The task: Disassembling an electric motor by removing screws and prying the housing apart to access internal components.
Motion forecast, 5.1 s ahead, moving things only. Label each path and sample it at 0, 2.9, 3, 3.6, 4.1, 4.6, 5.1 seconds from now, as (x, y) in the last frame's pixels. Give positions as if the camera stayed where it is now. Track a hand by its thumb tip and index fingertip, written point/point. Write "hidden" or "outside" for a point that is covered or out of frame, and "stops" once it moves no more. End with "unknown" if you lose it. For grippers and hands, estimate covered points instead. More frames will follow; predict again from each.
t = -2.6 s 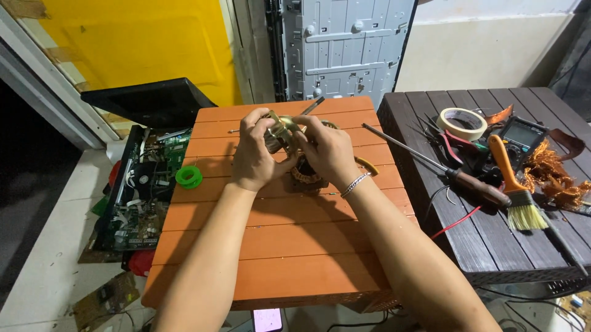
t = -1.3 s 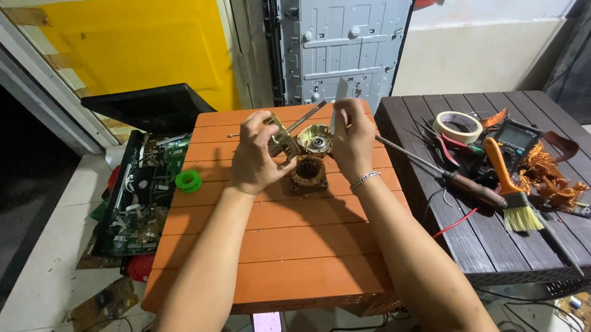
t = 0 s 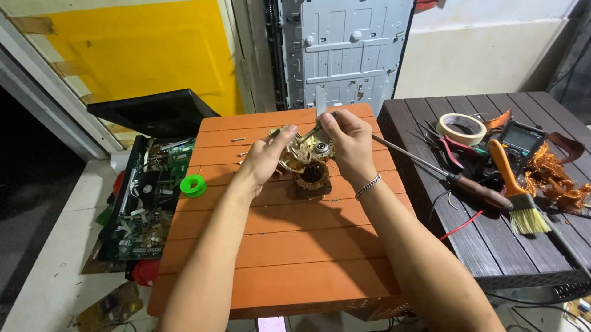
brass-coloured motor housing with rotor and shaft: (290, 150) (270, 154) (274, 148) (268, 140) stops
flat grey metal blade: (321, 103) hidden hidden (312, 128) (307, 123) (295, 126) (312, 118)
left hand: (299, 123)/(290, 138) (283, 144)/(271, 141) (284, 141)/(270, 139) (280, 140)/(267, 134) (276, 132)/(270, 136) (281, 132)/(274, 141) (280, 134)/(274, 143)
right hand: (323, 114)/(319, 122) (315, 136)/(320, 144) (304, 144)/(309, 147) (317, 136)/(313, 123) (315, 133)/(307, 118) (303, 140)/(298, 128) (317, 127)/(312, 116)

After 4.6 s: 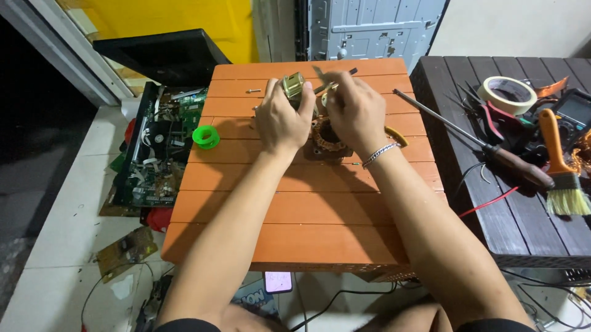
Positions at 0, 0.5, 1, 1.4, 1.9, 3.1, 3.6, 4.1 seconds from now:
flat grey metal blade: (322, 77) (344, 67) (337, 70) (336, 71) (330, 74) (338, 73) stops
left hand: (308, 82)/(298, 93) (306, 85)/(297, 96) (306, 87)/(297, 99) (303, 84)/(294, 97) (314, 89)/(298, 96) (314, 92)/(297, 95) (312, 92)/(290, 87) (308, 93)/(287, 87)
right hand: (330, 93)/(326, 79) (348, 79)/(344, 65) (341, 81)/(337, 68) (338, 83)/(337, 67) (336, 87)/(332, 71) (342, 84)/(340, 72) (337, 90)/(336, 70) (338, 89)/(339, 69)

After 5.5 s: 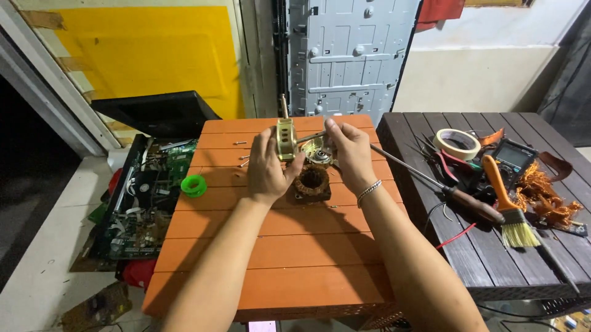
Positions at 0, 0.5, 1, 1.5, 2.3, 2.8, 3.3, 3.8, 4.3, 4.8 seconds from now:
brass-coloured motor housing with rotor and shaft: (286, 139) (287, 141) (285, 144) (291, 138) (286, 132) (291, 135) (292, 137) (294, 140) (298, 142) (298, 144)
flat grey metal blade: (329, 118) (331, 118) (332, 116) (337, 118) (313, 128) (320, 125) (327, 122) (315, 127) (329, 123) (327, 125)
left hand: (308, 153)/(284, 127) (280, 112)/(281, 130) (271, 116)/(278, 134) (297, 131)/(287, 122) (305, 139)/(286, 126) (307, 149)/(284, 131) (305, 153)/(284, 134) (309, 154)/(288, 134) (312, 159)/(289, 134) (310, 159)/(289, 135)
right hand: (329, 120)/(327, 139) (328, 123)/(326, 139) (329, 122)/(324, 134) (334, 119)/(328, 133) (319, 140)/(315, 126) (323, 135)/(319, 114) (332, 134)/(327, 114) (321, 140)/(315, 117) (336, 134)/(331, 116) (331, 136)/(326, 116)

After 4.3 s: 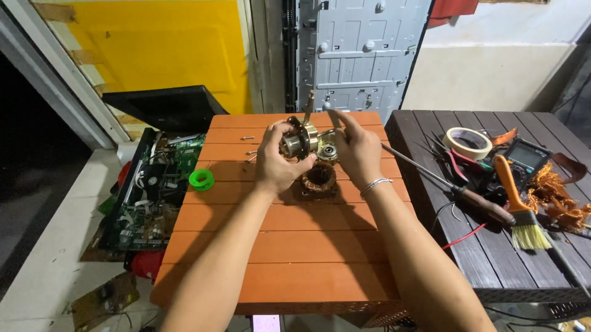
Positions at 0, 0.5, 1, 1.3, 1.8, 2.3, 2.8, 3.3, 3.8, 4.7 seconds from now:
flat grey metal blade: (334, 120) (332, 121) (325, 122) (319, 126) (323, 124) (333, 119) (330, 117) (311, 129) (326, 119) (338, 117)
left hand: (316, 155)/(294, 131) (315, 156)/(293, 132) (316, 154)/(295, 131) (317, 156)/(296, 132) (315, 157)/(295, 131) (312, 154)/(289, 132) (315, 151)/(292, 131) (312, 143)/(290, 129) (314, 147)/(293, 131) (315, 150)/(294, 135)
right hand: (341, 131)/(335, 113) (336, 133)/(331, 113) (330, 132)/(324, 112) (325, 133)/(316, 116) (331, 137)/(321, 117) (338, 131)/(333, 109) (333, 127)/(328, 104) (316, 140)/(310, 116) (330, 128)/(325, 105) (340, 126)/(343, 102)

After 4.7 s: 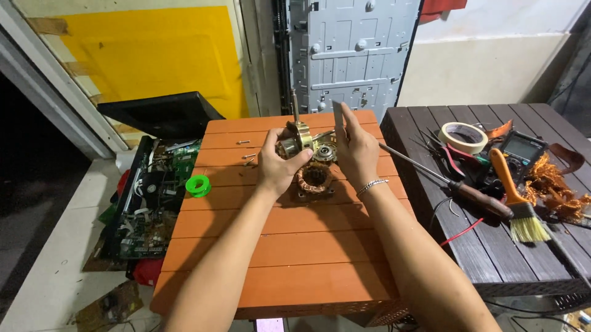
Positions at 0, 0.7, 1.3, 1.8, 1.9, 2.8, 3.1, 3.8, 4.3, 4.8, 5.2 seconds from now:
flat grey metal blade: (338, 118) (328, 115) (327, 115) (319, 121) (327, 116) (328, 117) (330, 118) (332, 120) (327, 125) (321, 133) (318, 130)
left hand: (316, 151)/(295, 136) (314, 145)/(294, 132) (316, 152)/(295, 133) (316, 153)/(293, 133) (315, 155)/(293, 134) (315, 159)/(291, 138) stops
right hand: (340, 127)/(343, 102) (333, 129)/(331, 118) (333, 128)/(330, 116) (325, 132)/(322, 119) (336, 128)/(332, 115) (334, 128)/(329, 115) (336, 127)/(332, 115) (339, 128)/(335, 117) (332, 136)/(326, 121) (323, 137)/(318, 124) (324, 139)/(318, 122)

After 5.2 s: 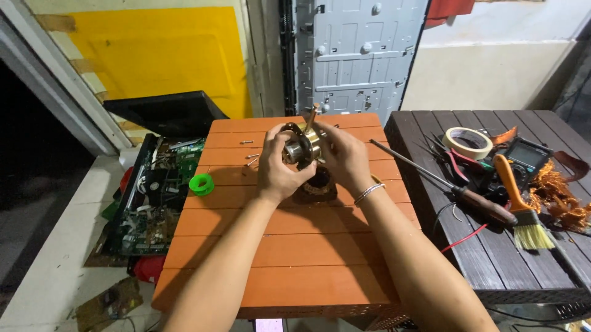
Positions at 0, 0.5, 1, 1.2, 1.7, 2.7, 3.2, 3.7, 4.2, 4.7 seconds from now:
brass-coloured motor housing with rotor and shaft: (305, 145) (293, 137) (294, 138) (292, 138) (294, 138) (288, 138) (291, 137) (300, 141) (308, 151) (298, 145)
flat grey metal blade: (316, 130) (304, 127) (317, 125) (325, 113) (318, 126) (287, 214) (255, 305) (365, 112) (333, 129) (327, 119)
left hand: (315, 162)/(295, 138) (309, 147)/(288, 132) (312, 149)/(290, 135) (309, 150)/(288, 135) (309, 151)/(288, 132) (307, 146)/(286, 133) (310, 149)/(289, 133) (320, 153)/(286, 119) (331, 167)/(303, 124) (308, 145)/(299, 129)
right hand: (322, 139)/(316, 122) (315, 142)/(310, 121) (324, 134)/(318, 112) (331, 130)/(328, 108) (320, 133)/(316, 116) unknown

